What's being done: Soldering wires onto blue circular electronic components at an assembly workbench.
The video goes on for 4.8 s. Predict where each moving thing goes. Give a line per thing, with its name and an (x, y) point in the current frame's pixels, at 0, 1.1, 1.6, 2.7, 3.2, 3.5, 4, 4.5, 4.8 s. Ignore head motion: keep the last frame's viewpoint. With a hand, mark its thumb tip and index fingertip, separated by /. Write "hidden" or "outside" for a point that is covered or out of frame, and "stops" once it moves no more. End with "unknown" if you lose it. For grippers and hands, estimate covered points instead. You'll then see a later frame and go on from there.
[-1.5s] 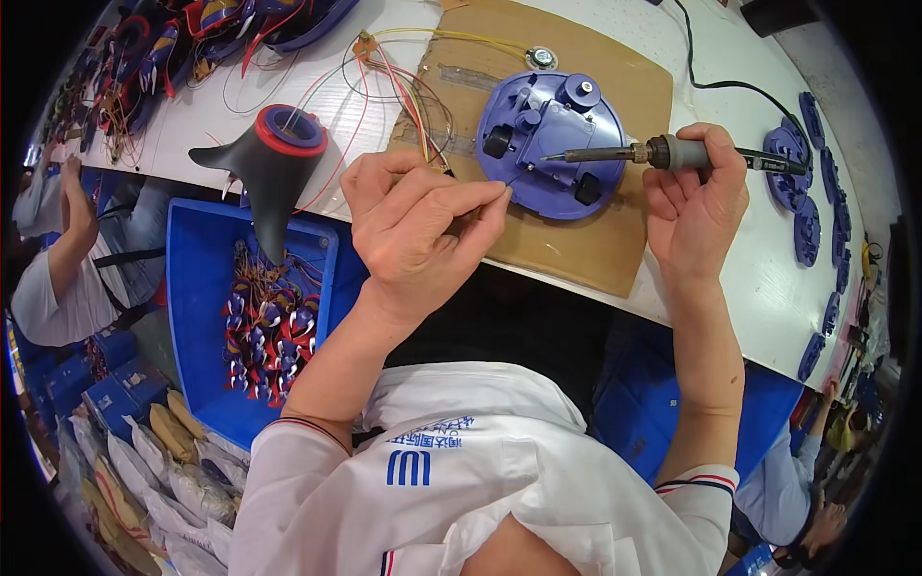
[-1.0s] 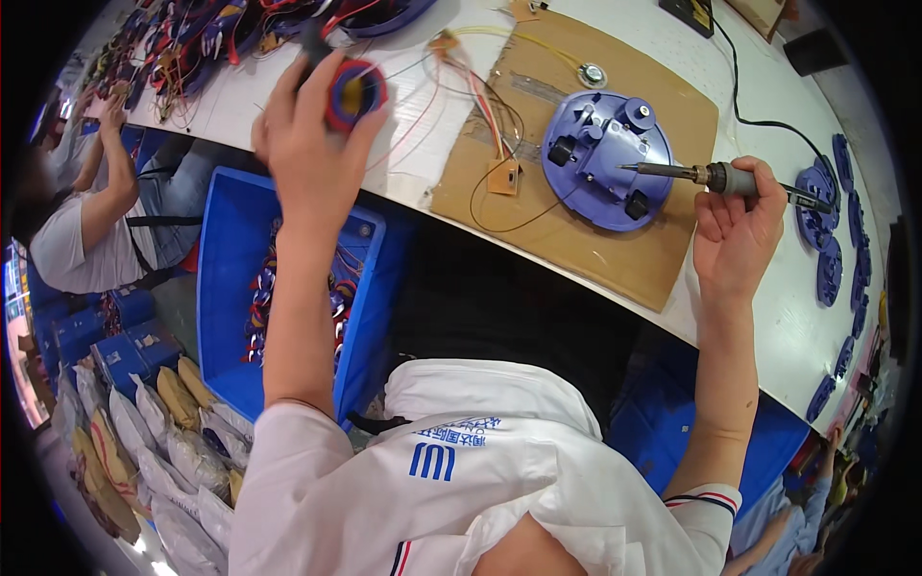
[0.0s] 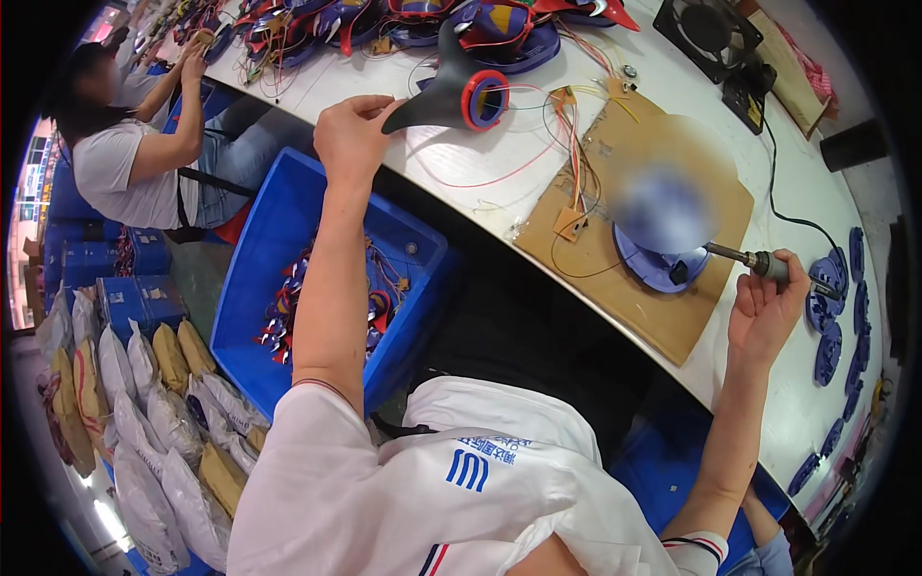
left hand: (395, 100)/(388, 106) (395, 116)/(379, 123) (585, 170)/(596, 159) (664, 212)/(668, 216) unknown

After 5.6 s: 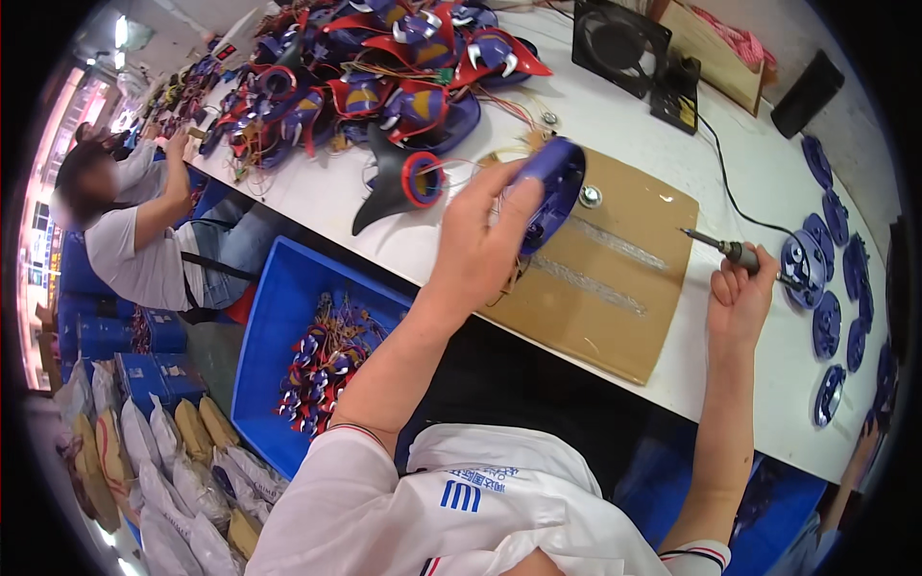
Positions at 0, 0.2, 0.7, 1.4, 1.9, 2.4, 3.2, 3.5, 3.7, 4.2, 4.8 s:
soldering iron with grey grip: (740, 255) (736, 252) (738, 251) (734, 251) (725, 253) (711, 215) (744, 214) (730, 206) (742, 223) (748, 227) (737, 229)
round blue wheeled toy base: (545, 194) (509, 191) (494, 198) (377, 213) (340, 144) stops
black finned toy shell with red ring and wires: (399, 180) (399, 180) (352, 179) (358, 190) (332, 114) (322, 120) stops
round blue wheeled toy base: (818, 245) (818, 245) (818, 245) (818, 245) (818, 245) (818, 245) (667, 294) (602, 269) (608, 266) (589, 258) (589, 258)
left hand: (552, 219)/(519, 158) (492, 193)/(452, 140) (389, 194)/(312, 181) (403, 200)/(324, 176) (379, 107)/(308, 112) (622, 137)/(642, 64) (635, 340)/(724, 269) (592, 329)/(589, 222) (608, 320)/(598, 215) (285, 257)/(299, 263) (320, 342)/(304, 337)
right hand: (759, 248)/(747, 244) (755, 246)/(744, 242) (753, 246)/(744, 244) (752, 243)/(743, 243) (744, 245)/(735, 244) (734, 214)/(721, 215) (765, 215)/(755, 208) (744, 204)/(737, 209) (756, 221)/(748, 223) (705, 203)/(689, 207) (679, 215)/(663, 221)

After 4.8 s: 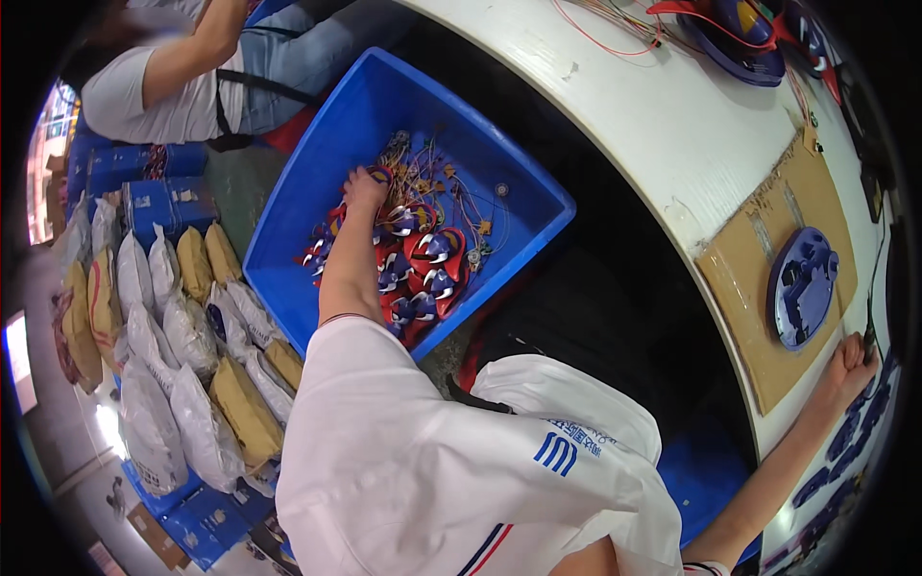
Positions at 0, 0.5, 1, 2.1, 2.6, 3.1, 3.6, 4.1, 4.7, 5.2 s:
soldering iron with grey grip: (869, 343) (870, 338) (862, 334) (868, 357) (866, 364) (854, 334) (844, 327) stops
purple, red and yellow toy shell with wires: (372, 184) (312, 175) hidden (689, 36) stops
left hand: (381, 178)/(362, 169) (325, 184)/(306, 190) unknown
right hand: (842, 285)/(832, 280) (857, 290)/(849, 283) (869, 337)/(865, 330) (872, 364)/(869, 366) (875, 365)/(871, 355) (869, 337)/(861, 327) (858, 330)/(849, 323) stops

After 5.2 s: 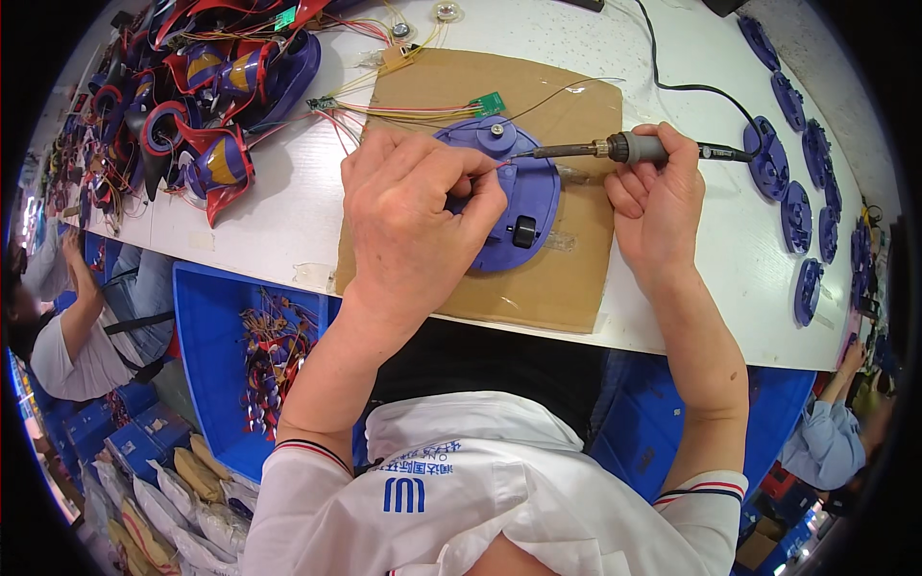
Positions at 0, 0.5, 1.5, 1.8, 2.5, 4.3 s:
soldering iron with grey grip: (635, 147) (657, 145) (732, 134) (703, 141) (617, 189) (678, 158)
left hand: (475, 176)/(485, 172) (478, 179)/(481, 178) (595, 74)/(581, 64) (502, 189)/(503, 176) (432, 253)/(426, 257) (442, 252)/(440, 262)
right hand: (662, 128)/(639, 135) (677, 129)/(655, 131) (750, 124)/(740, 130) (729, 127)/(709, 126) (661, 156)/(630, 165) (707, 140)/(677, 136)

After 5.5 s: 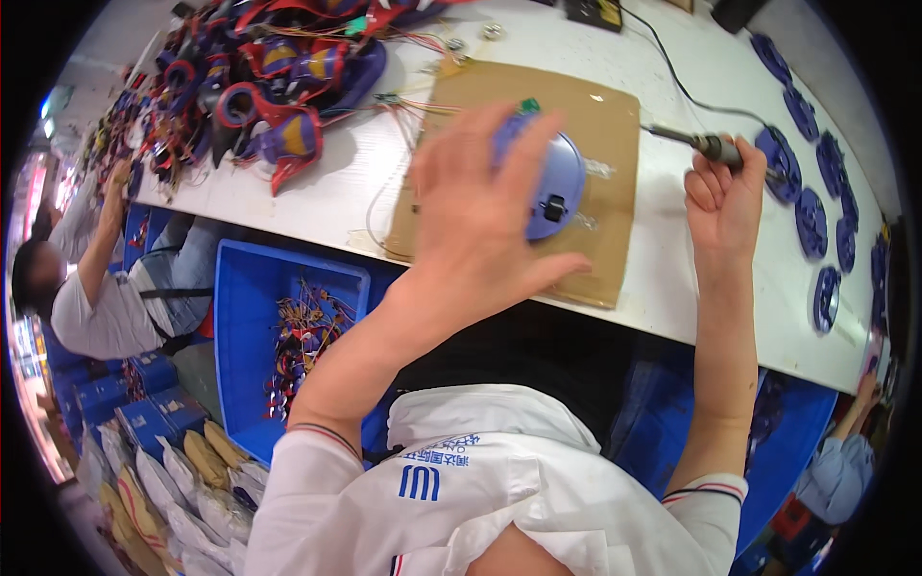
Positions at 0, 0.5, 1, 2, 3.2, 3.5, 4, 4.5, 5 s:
soldering iron with grey grip: (719, 148) (715, 148) (706, 140) (710, 145) (709, 145) (707, 143) (719, 156) (653, 133) (642, 118)
black finned toy shell with red ring and wires: (230, 114) (230, 114) (230, 114) (230, 114) (215, 118) (210, 126) stops
round blue wheeled toy base: (530, 176) (477, 139) (454, 133) outside (233, 63) (233, 63) hidden hidden hidden
purple, red and yellow toy shell with wires: (291, 140) (291, 140) (281, 148) outside (229, 58) (229, 58) (229, 58) hidden hidden
left hand: (557, 229)/(548, 146) (472, 130)/(432, 69) (356, 130)/(273, 113) outside (302, 98)/(235, 89) (297, 99)/(230, 89) (403, 68)/(340, 26) (414, 55)/outside (837, 239)/(854, 196)
right hand: (737, 138)/(721, 136) (733, 142)/(722, 141) (728, 144)/(719, 149) (732, 140)/(723, 146) (724, 136)/(714, 145) (724, 136)/(714, 143) (726, 145)/(720, 156) (700, 128)/(687, 133) (653, 95)/(641, 90)

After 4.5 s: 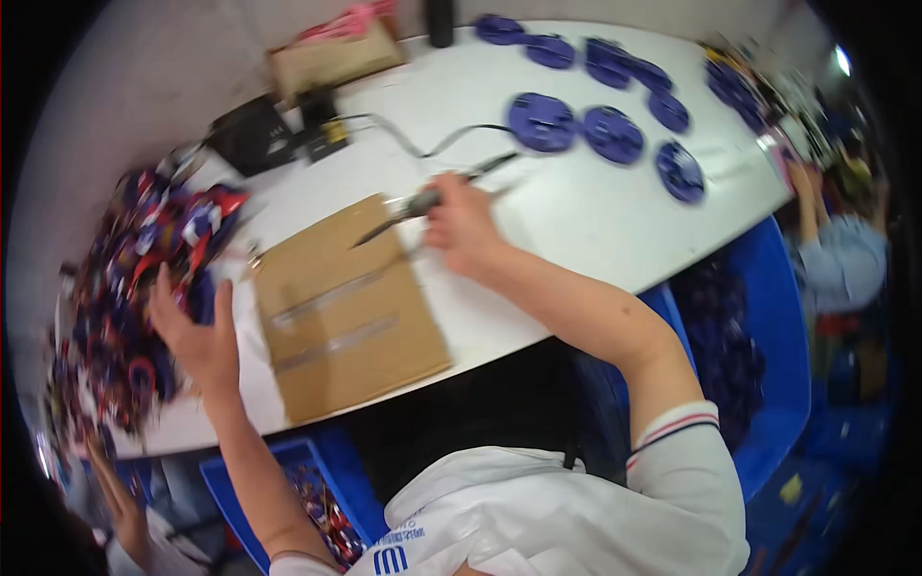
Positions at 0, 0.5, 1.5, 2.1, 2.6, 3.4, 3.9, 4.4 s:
soldering iron with grey grip: (422, 203) (405, 200) (372, 194) (437, 157) (450, 169) (483, 147) (491, 156) (457, 182)
round blue wheeled toy base: hidden hidden hidden (458, 260) (332, 313) stops
black finned toy shell with red ring and wires: hidden hidden hidden hidden hidden hidden (334, 503) (254, 555)
left hand: (228, 281)/(171, 258) (654, 122)/(643, 70) (666, 207)/(659, 138) (483, 316)/(432, 207) (360, 336)/(290, 289) (293, 525)/(299, 525) (362, 489)/(356, 492) (259, 553)/(242, 539)
right hand: (455, 165)/(448, 178) (398, 177)/(394, 176) (376, 194)/(369, 199) (445, 143)/(439, 156) (455, 151)/(452, 163) (476, 139)/(480, 152) (502, 132)/(502, 144) (456, 145)/(446, 155)

